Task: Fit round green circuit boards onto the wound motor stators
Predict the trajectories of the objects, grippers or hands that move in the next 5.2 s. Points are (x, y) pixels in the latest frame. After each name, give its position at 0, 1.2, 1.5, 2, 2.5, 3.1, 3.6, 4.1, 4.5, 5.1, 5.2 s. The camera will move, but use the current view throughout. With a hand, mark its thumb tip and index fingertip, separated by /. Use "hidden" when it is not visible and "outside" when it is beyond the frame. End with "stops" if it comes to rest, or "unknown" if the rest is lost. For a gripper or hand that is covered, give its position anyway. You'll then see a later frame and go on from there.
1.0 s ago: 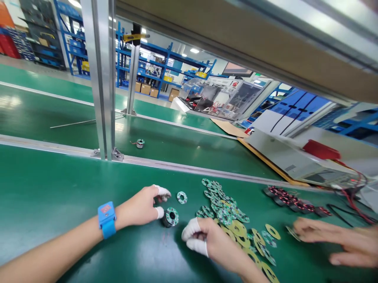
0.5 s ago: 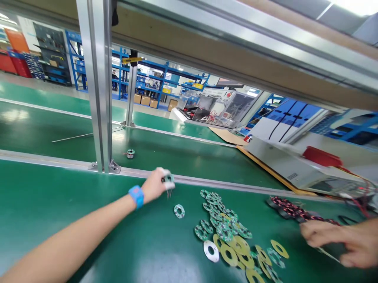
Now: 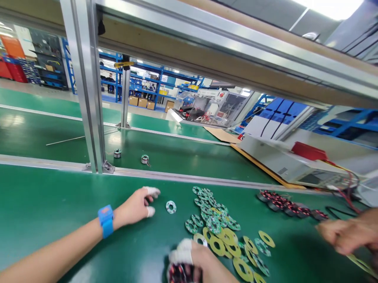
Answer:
copper-wound motor stator: (184, 274) (136, 221) (137, 219) (132, 215) (133, 214) (133, 213) (129, 215) (136, 221) (138, 217) (143, 159) (141, 159)
round green circuit board: (171, 207) (171, 207) (171, 207) (163, 202) (165, 207) (153, 214) (148, 214) (150, 217) (147, 214) (144, 156) (141, 157)
copper-wound motor stator: (174, 275) (140, 282) (140, 282) (140, 282) (140, 282) (140, 282) (140, 282) (140, 282) (140, 282) (137, 269) (136, 267)
left hand: (150, 208)/(159, 190) (152, 232)/(162, 205) (151, 227)/(163, 209) (154, 203)/(155, 206) (160, 232)/(151, 215) (160, 226)/(150, 218) (156, 228)/(149, 218) (151, 225)/(154, 230) (154, 232)/(153, 235) (152, 164)/(151, 162) (149, 156)/(147, 152)
right hand: (173, 276)/(167, 260) (164, 239)/(149, 234) (164, 241)/(151, 229) (165, 204)/(161, 197) (165, 212)/(163, 205) (158, 221)/(154, 208) (155, 221)/(152, 211) (157, 226)/(153, 209) (157, 225)/(152, 212) (143, 277)/(137, 271) (141, 273)/(138, 274)

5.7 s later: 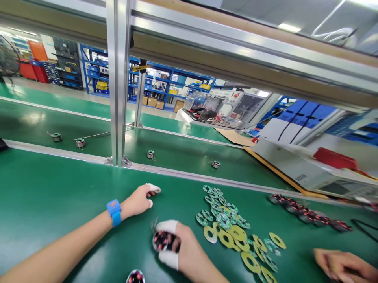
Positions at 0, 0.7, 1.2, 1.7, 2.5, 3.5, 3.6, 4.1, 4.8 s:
copper-wound motor stator: (162, 241) (168, 215) (168, 215) (168, 214) (168, 214) (166, 214) (167, 215) stops
round green circuit board: (201, 219) (201, 219) (201, 219) (193, 221) (178, 210) (171, 211) (171, 212) stops
left hand: (146, 204)/(160, 194) (165, 224)/(174, 200) (167, 223)/(176, 212) (158, 211)/(171, 200) (173, 231)/(166, 215) (175, 224)/(164, 216) stops
right hand: (162, 255)/(156, 230) (183, 216)/(181, 200) (171, 243)/(162, 234) (196, 217)/(189, 217) (178, 217)/(177, 206) (170, 216)/(165, 209) (172, 218)/(167, 211) (172, 220)/(167, 208) (173, 223)/(167, 214)

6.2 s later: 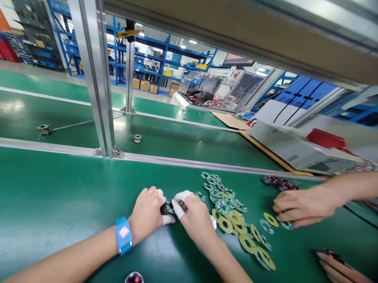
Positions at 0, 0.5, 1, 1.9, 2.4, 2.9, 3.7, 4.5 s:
copper-wound motor stator: (167, 208) (167, 209) (179, 210) (167, 211) (148, 141) (94, 139) stops
round green circuit board: (171, 206) (170, 207) (179, 206) (169, 211) (148, 139) (93, 137) stops
copper-wound motor stator: hidden hidden hidden (189, 274) (181, 217) (174, 214) (174, 207) (172, 205)
round green circuit board: (200, 196) (200, 196) (200, 196) (200, 196) (200, 196) (200, 196) (190, 203) (188, 201)
left hand: (177, 216)/(164, 209) (175, 220)/(164, 208) (163, 219)/(169, 224) (167, 220)/(170, 193) (153, 145)/(152, 142) (174, 231)/(183, 215) (168, 200)/(174, 192) (184, 203)/(180, 205)
right hand: (176, 201)/(174, 205) (177, 202)/(173, 203) (172, 218)/(168, 202) outside (176, 231)/(172, 216) (180, 222)/(174, 204) (191, 205)/(191, 196) (189, 206)/(189, 193)

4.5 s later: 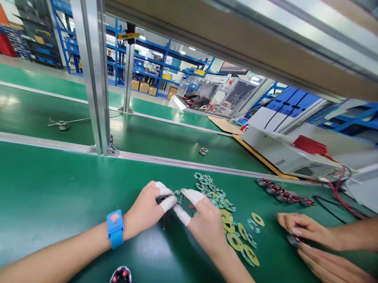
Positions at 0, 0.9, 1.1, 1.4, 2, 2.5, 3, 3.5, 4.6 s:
round green circuit board: (179, 197) (166, 200) stops
left hand: (175, 200)/(172, 201) (171, 211)/(160, 203) (169, 214)/(160, 203) (169, 215)/(161, 202) (169, 215)/(160, 203) (172, 211)/(161, 203) (172, 210)/(161, 204) (171, 210)/(161, 205) (172, 221)/(164, 201)
right hand: (180, 203)/(180, 191) (170, 206)/(166, 195) (170, 205)/(166, 194) (170, 205)/(165, 194) (171, 205)/(166, 196) (167, 206)/(164, 194) (168, 207)/(164, 195) (168, 207)/(164, 202) (175, 197)/(171, 196)

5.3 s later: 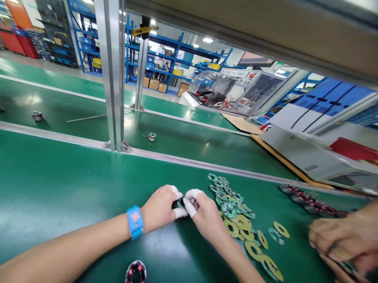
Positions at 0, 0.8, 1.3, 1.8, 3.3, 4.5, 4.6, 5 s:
copper-wound motor stator: (179, 206) (194, 207) (182, 206) (177, 159) (68, 123) stops
round green circuit board: (180, 204) (193, 204) (184, 205) (177, 157) (68, 121) stops
copper-wound motor stator: hidden hidden hidden (207, 273) (177, 203) (176, 200) stops
round green circuit board: hidden hidden hidden hidden hidden (192, 195) (189, 195) (179, 199)
copper-wound motor stator: hidden hidden hidden (197, 273) (166, 259) stops
left hand: (189, 213)/(184, 206) (181, 216)/(177, 219) (175, 207)/(180, 187) (178, 166)/(177, 165) (178, 213)/(185, 204) (181, 217)/(173, 198) (179, 216)/(172, 199) (183, 208)/(170, 201)
right hand: (187, 199)/(186, 204) (184, 213)/(179, 199) unknown

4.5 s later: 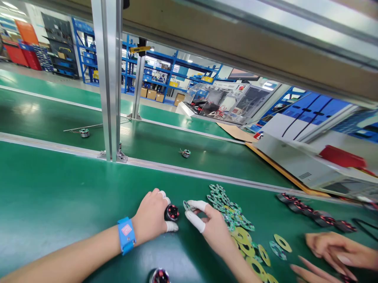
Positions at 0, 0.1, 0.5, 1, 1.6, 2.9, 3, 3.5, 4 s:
round green circuit board: (188, 206) (184, 206) (174, 210) (175, 209) (173, 210) (175, 212) (173, 211) stops
left hand: (177, 231)/(168, 210) (175, 229)/(167, 211) (178, 220)/(166, 212) (178, 222)/(166, 213) (175, 225)/(166, 213) (171, 221)/(176, 221) (174, 218)/(177, 203) (181, 222)/(176, 215) (182, 221)/(174, 215)
right hand: (188, 210)/(185, 205) (184, 211)/(181, 206) (176, 216)/(174, 206) (174, 215)/(169, 208) (173, 216)/(172, 215) (185, 215)/(182, 202) (186, 209)/(183, 204) (180, 208)/(178, 211) (179, 208)/(177, 212)

